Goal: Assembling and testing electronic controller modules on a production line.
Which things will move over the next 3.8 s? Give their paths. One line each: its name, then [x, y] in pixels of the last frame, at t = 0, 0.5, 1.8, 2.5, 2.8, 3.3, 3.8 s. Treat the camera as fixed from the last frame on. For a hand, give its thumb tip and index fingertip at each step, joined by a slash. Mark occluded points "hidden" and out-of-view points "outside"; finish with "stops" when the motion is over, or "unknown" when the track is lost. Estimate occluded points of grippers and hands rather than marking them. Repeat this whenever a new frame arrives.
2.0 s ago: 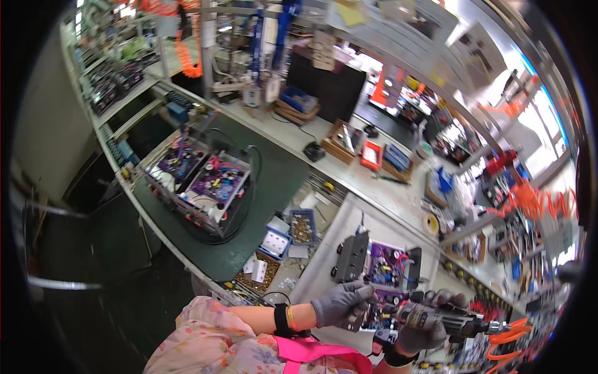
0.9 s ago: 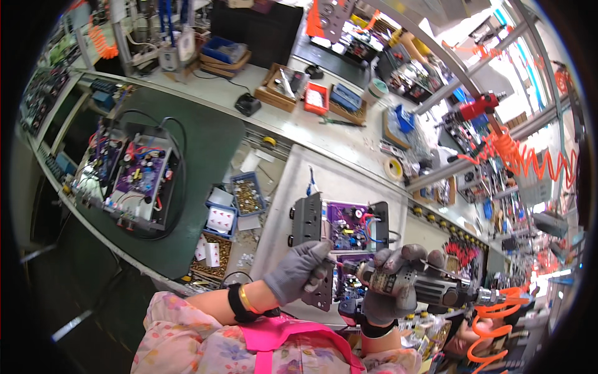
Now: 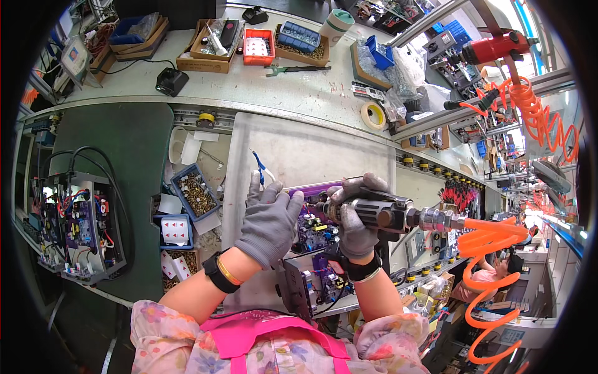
pneumatic screwdriver with orange coiled hose: [374, 211] [362, 207] [358, 203] [414, 326] [398, 315] [400, 316] [406, 320]
left hand: [291, 220]/[293, 204] [291, 223]/[290, 218] [292, 221]/[291, 215] [282, 202]/[291, 176] [229, 213]/[222, 192] [228, 234]/[229, 227] [260, 162]/[260, 164]
right hand: [342, 208]/[368, 175] [331, 203]/[356, 173] [332, 202]/[357, 170] [406, 319]/[420, 314] [391, 305]/[402, 306] [382, 309]/[387, 305] [373, 258]/[374, 257]

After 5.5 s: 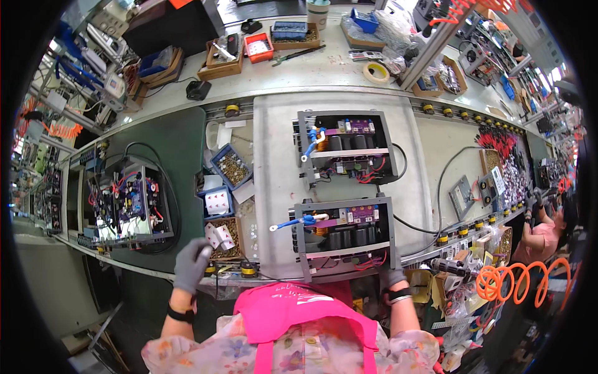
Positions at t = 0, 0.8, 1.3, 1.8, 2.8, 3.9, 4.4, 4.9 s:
pneumatic screwdriver with orange coiled hose: [448, 267] [448, 267] [448, 267] [448, 267] [448, 267] [454, 269] [471, 307] [350, 331]
green conveyor pallet carrying modules: [149, 182] [152, 196] [155, 190] [136, 201] [130, 190] [124, 206] stops
left hand: [208, 249]/[206, 242] [215, 252]/[197, 242] [205, 246]/[187, 237] [185, 245]/[167, 235] [191, 245]/[187, 238] [170, 244]/[172, 247] [260, 266]/[267, 264] [296, 261]/[308, 276]
right hand: [374, 257]/[375, 250] [402, 187]/[388, 168] [387, 173]/[388, 171] [388, 179]/[387, 174] [450, 248]/[446, 242] [453, 254]/[445, 264] [492, 302]/[488, 285] [351, 326]/[394, 263]

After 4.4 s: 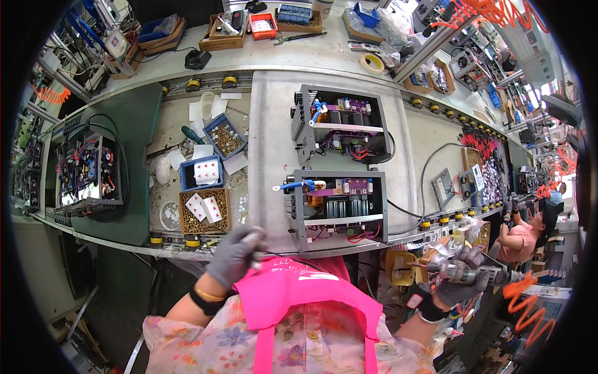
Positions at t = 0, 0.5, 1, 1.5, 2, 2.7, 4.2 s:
pneumatic screwdriver with orange coiled hose: [467, 274] [390, 269] [380, 268] [364, 276] [354, 234] [346, 228] [340, 224]
left hand: [256, 233]/[262, 232] [296, 227]/[307, 244] [298, 225]/[307, 240] [296, 222]/[311, 235] [316, 232]/[314, 203] [318, 233]/[312, 210] [317, 232]/[312, 209]
right hand: [485, 271]/[479, 255] [372, 279]/[411, 211] [359, 273]/[403, 217] [335, 289]/[376, 238] [329, 239]/[348, 192] [320, 235]/[335, 191] [313, 233]/[324, 201]

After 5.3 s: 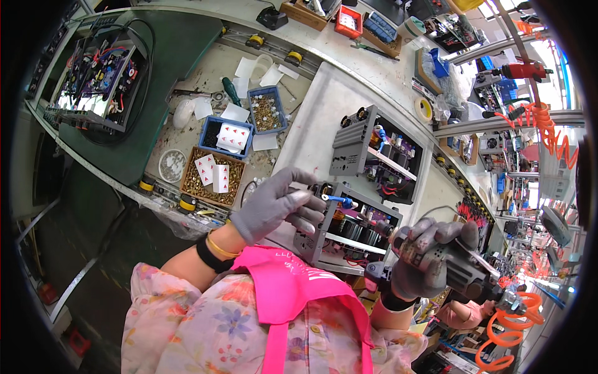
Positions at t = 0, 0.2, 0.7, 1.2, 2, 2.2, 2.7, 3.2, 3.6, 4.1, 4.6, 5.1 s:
pneumatic screwdriver with orange coiled hose: [450, 265] [456, 243] [456, 202] [451, 184] [438, 145] [432, 148] [429, 146] [429, 145] [425, 146] [420, 142] [465, 172] [467, 292]
left hand: [305, 194]/[312, 191] [338, 172]/[339, 186] [349, 158]/[350, 175] [361, 150]/[362, 169] [366, 166]/[369, 133] [362, 162]/[369, 135] [362, 158]/[370, 133] [361, 159]/[369, 134] [359, 165]/[368, 135] [360, 163]/[368, 133] [295, 140]/[291, 122] [204, 190]/[192, 174]
right hand: [434, 271]/[475, 219] [439, 255]/[482, 197] [439, 208]/[470, 159] [437, 187]/[459, 149] [416, 135]/[432, 112] [411, 139]/[426, 116] [406, 138]/[423, 115] [408, 138]/[422, 114] [401, 137]/[415, 117] [394, 136]/[407, 117] [452, 172]/[478, 141] [465, 284]/[479, 254]

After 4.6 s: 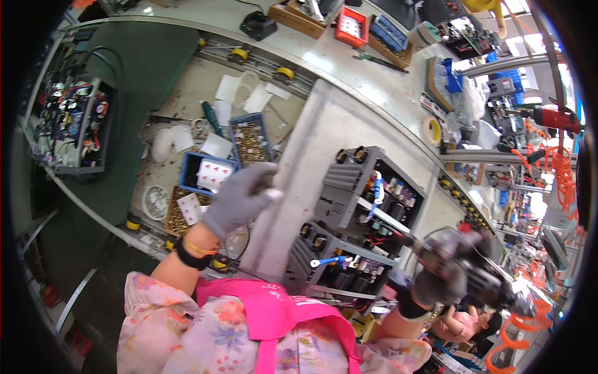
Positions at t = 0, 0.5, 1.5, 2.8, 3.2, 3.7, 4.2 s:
pneumatic screwdriver with orange coiled hose: [464, 271] [442, 354] [422, 362] outside [419, 369] [434, 350] [426, 326]
left hand: [278, 196]/[275, 168] [191, 224]/[177, 207] [168, 213]/[175, 205] [318, 308]/[317, 315] [307, 252]/[314, 238] [373, 272]/[364, 264] [373, 279]/[361, 274]
right hand: [451, 270]/[491, 232] [442, 349]/[464, 319] [417, 363]/[443, 338] outside/[414, 355] [416, 373]/[450, 350] [432, 347]/[453, 331] [419, 314]/[441, 301]

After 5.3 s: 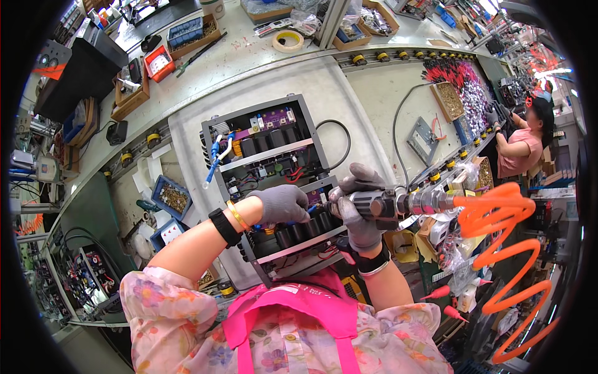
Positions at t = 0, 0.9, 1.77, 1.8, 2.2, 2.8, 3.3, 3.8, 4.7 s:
pneumatic screwdriver with orange coiled hose: [374, 206] [355, 199] [406, 264] [406, 265] [398, 270] [409, 255] [439, 238] [380, 230] [320, 184]
left hand: [306, 221]/[299, 218] [296, 184]/[289, 180] [281, 217]/[295, 243] [282, 217]/[296, 242] [288, 212]/[300, 234] [257, 213]/[273, 213] [287, 215]/[285, 210] [287, 213]/[286, 210] [283, 216]/[286, 201]
right hand: [338, 197]/[355, 167] [322, 197]/[333, 167] [386, 268]/[414, 210] [384, 270]/[413, 212] [372, 273]/[401, 217] [393, 254]/[419, 200] [432, 234]/[451, 192] [345, 223]/[369, 187] [301, 186]/[310, 162]

